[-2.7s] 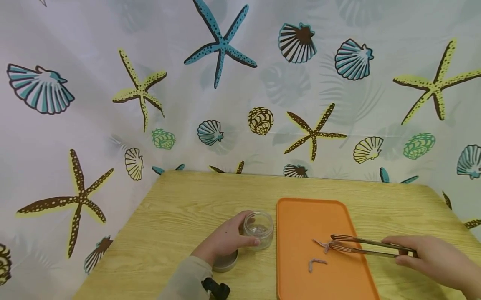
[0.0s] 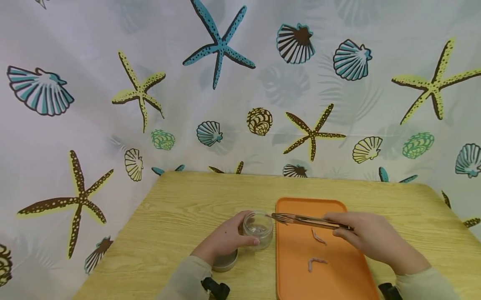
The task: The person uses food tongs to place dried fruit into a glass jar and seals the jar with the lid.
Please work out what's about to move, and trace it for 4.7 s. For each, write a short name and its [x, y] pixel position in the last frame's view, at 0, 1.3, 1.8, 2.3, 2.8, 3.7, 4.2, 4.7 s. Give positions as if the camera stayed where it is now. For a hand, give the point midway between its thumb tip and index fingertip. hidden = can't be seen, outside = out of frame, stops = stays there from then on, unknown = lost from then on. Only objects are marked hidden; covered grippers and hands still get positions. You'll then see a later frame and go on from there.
metal food tongs: [313, 222] [304, 218] [322, 224] [339, 230] [349, 239] [353, 242] [352, 236] [336, 227]
curved dried fruit strip: [317, 238] [317, 238] [317, 238] [317, 238] [317, 238] [315, 235] [313, 226] [296, 217]
right hand: [306, 218] [297, 215] [312, 221] [328, 227] [337, 236] [339, 239] [340, 232] [327, 224]

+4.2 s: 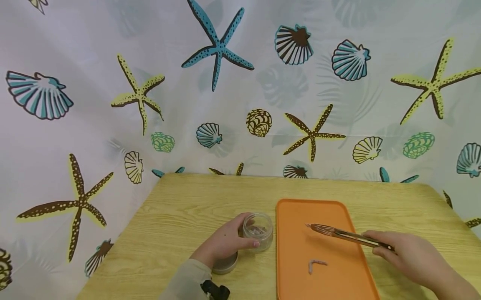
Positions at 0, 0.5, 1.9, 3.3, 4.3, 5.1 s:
metal food tongs: [352, 237] [337, 228] [300, 224] [352, 252] [352, 255] [345, 241]
curved dried fruit strip: [313, 227] [296, 218] hidden hidden hidden hidden
bent dried fruit strip: [314, 262] [314, 262] [314, 262] [314, 262] [312, 254] [302, 237]
right hand: [340, 234] [327, 225] [294, 221] [339, 245] [342, 248] [334, 236]

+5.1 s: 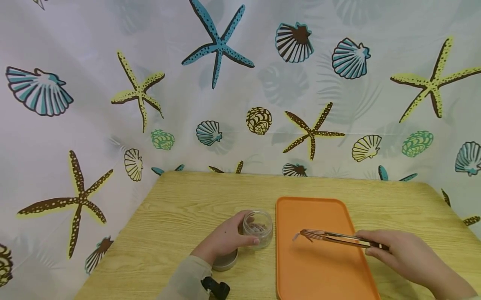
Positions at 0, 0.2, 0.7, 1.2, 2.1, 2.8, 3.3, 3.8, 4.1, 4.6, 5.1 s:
metal food tongs: [344, 238] [336, 234] [310, 220] [296, 218] [317, 217] [363, 214] [389, 221] [387, 233] [389, 235] [397, 240] [397, 240]
bent dried fruit strip: [301, 234] [294, 228] [270, 215] [260, 216] hidden hidden hidden hidden hidden hidden hidden
right hand: [333, 234] [327, 229] [305, 217] [293, 214] [310, 214] [350, 214] [371, 219] [366, 231] [366, 229] [332, 211] [289, 206]

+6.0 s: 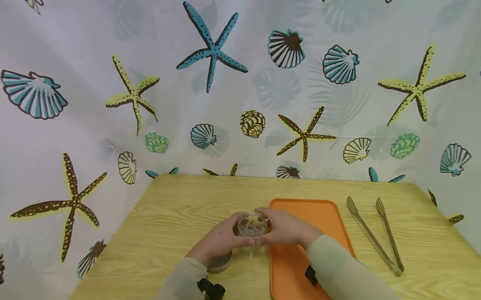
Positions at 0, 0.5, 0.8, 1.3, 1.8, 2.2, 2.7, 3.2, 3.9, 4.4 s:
small glass jar: [253, 228] [253, 227] [253, 228] [252, 228] [250, 227] [249, 227] [246, 227] [241, 228] [248, 226] [252, 225]
round silver jar lid: [219, 262] [219, 262] [219, 262] [216, 256] [218, 251] [221, 242] [219, 232] [221, 225] [237, 225] [243, 223]
left hand: [240, 218] [233, 218] [215, 231] [208, 241] [210, 240] [212, 230] [213, 221] [217, 215] [231, 215] [235, 214]
right hand: [241, 217] [241, 217] [240, 217] [240, 217] [237, 217] [235, 217] [230, 218] stops

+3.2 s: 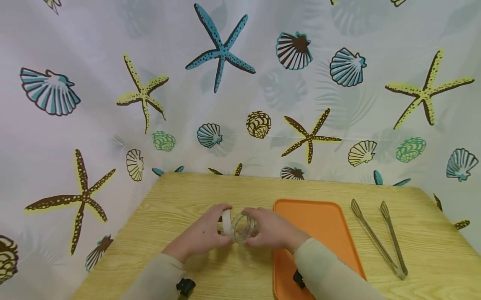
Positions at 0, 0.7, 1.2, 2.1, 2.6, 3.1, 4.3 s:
small glass jar: [246, 227] [252, 226] [257, 224] stops
round silver jar lid: [226, 223] [243, 224] [248, 222] [248, 221] [249, 225] [249, 224] [254, 222]
left hand: [222, 214] [236, 214] [240, 214] [240, 211] [241, 215] [240, 215] [244, 215]

